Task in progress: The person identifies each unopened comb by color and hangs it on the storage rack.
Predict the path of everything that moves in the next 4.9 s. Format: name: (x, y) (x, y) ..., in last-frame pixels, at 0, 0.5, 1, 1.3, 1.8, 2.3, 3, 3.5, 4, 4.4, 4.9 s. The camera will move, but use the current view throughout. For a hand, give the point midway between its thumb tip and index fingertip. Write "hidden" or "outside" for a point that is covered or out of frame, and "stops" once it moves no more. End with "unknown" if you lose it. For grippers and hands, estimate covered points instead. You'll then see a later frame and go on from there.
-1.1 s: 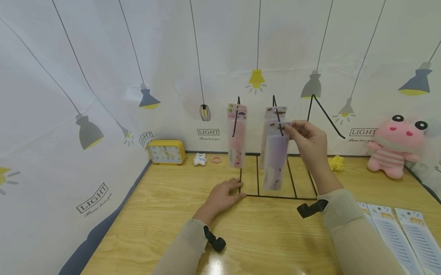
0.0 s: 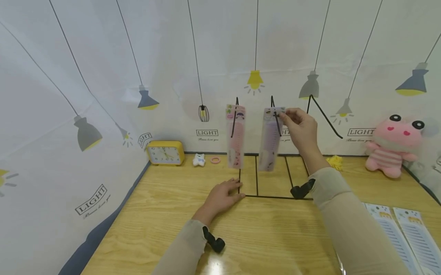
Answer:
blue comb in clear packaging: hidden (337, 244) (337, 244) (337, 244) (337, 244) (337, 244) (347, 242) (343, 239) (344, 233) (345, 234) (357, 220)
right hand: (279, 115) (284, 121) (294, 139) (299, 152) (320, 173) (332, 192) (329, 203) (330, 199) (336, 194) (336, 194) (344, 170)

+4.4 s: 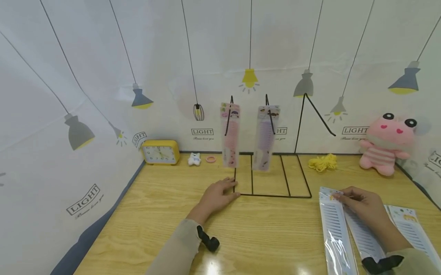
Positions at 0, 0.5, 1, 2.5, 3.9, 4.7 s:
blue comb in clear packaging: (336, 231) (339, 215) (341, 175) (312, 157) (309, 141) (306, 140)
right hand: (331, 192) (338, 168) (347, 137) (314, 155) (310, 140) (316, 136)

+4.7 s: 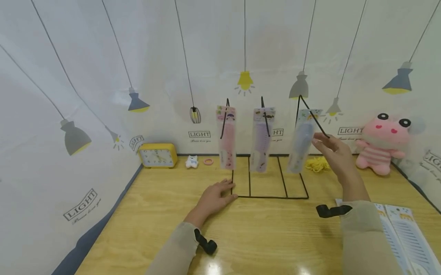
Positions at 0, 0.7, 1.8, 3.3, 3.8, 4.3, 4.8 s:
blue comb in clear packaging: (340, 208) (340, 208) (358, 240) (357, 239) (356, 237) (344, 229) (336, 216)
right hand: (311, 137) (331, 159) (342, 204) (343, 200) (348, 201) (357, 191) (368, 187)

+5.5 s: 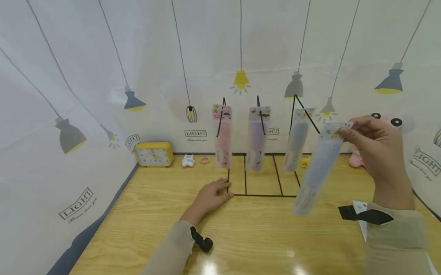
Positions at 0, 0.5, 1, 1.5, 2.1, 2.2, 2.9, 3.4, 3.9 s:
blue comb in clear packaging: (320, 167) (315, 166) (313, 168) (315, 168) (311, 167) (311, 167) (304, 152) (301, 147) (300, 143)
right hand: (338, 133) (327, 137) (325, 138) (324, 138) (321, 138) (321, 138) (307, 153) (302, 145) (303, 143)

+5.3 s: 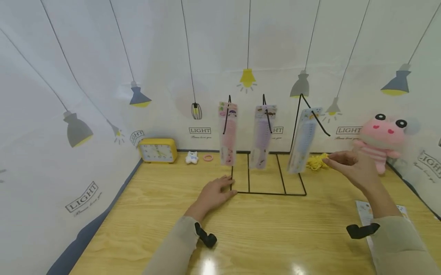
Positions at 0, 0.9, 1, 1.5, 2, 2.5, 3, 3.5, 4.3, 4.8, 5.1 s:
blue comb in clear packaging: (371, 236) (371, 236) (371, 236) (377, 234) (374, 229) (375, 229) (374, 229) (374, 227) (375, 215) (338, 169) (331, 172)
right hand: (323, 158) (360, 195) (358, 197) (354, 195) (359, 189) (365, 191) (363, 191) (361, 188) (362, 167) (347, 136) (333, 132)

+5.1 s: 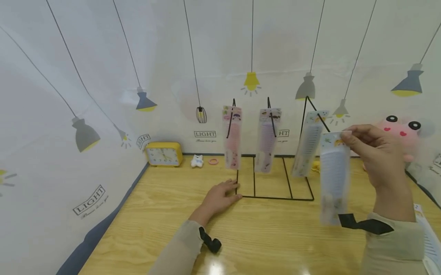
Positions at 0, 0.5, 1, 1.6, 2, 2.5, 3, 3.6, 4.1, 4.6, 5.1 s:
blue comb in clear packaging: (335, 178) (333, 176) (328, 171) (315, 162) (318, 159) (317, 153) (315, 150) (312, 147) stops
right hand: (340, 135) (338, 138) (337, 139) (320, 147) (315, 157) (312, 149) (312, 151) (313, 151) (328, 146) (374, 173) (405, 202)

